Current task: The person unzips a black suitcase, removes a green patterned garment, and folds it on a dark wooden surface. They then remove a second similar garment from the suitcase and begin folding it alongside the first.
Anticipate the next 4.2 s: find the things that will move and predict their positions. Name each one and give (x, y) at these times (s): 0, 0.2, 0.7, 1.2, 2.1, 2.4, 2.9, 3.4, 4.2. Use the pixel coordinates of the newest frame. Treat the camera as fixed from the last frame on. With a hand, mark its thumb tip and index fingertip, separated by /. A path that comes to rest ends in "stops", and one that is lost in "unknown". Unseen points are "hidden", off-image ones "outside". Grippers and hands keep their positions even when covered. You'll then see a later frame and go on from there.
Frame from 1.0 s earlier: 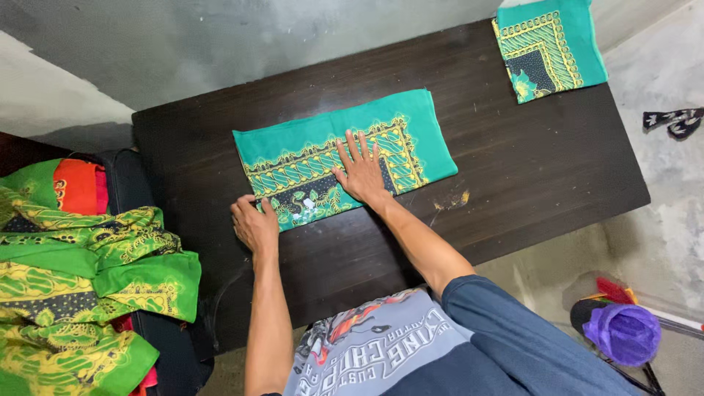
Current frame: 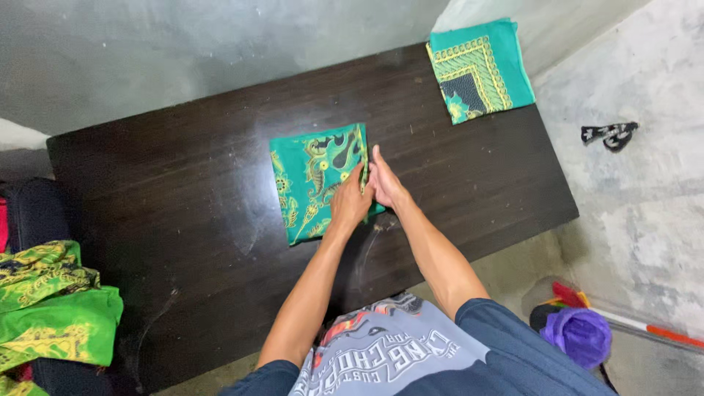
teal cloth with yellow and black batik pattern: (321, 183) (321, 180) (323, 168) (317, 176) (361, 177) (392, 158) (471, 90) (477, 77) (471, 58)
left hand: (371, 184)/(358, 161) (367, 188)/(354, 169) (313, 190)/(290, 172) (299, 181)/(268, 170) (327, 177)/(314, 175) (357, 162)/(346, 166) (438, 87)/(424, 77) (449, 69)/(431, 59) (470, 100)/(447, 77)
right hand: (376, 149)/(350, 162) (352, 155)/(349, 155) (349, 143)/(360, 135) (346, 179)/(357, 152) (390, 160)/(394, 154) (426, 142)/(431, 134) (502, 73)/(506, 66) (509, 63)/(513, 50) (471, 90)/(479, 69)

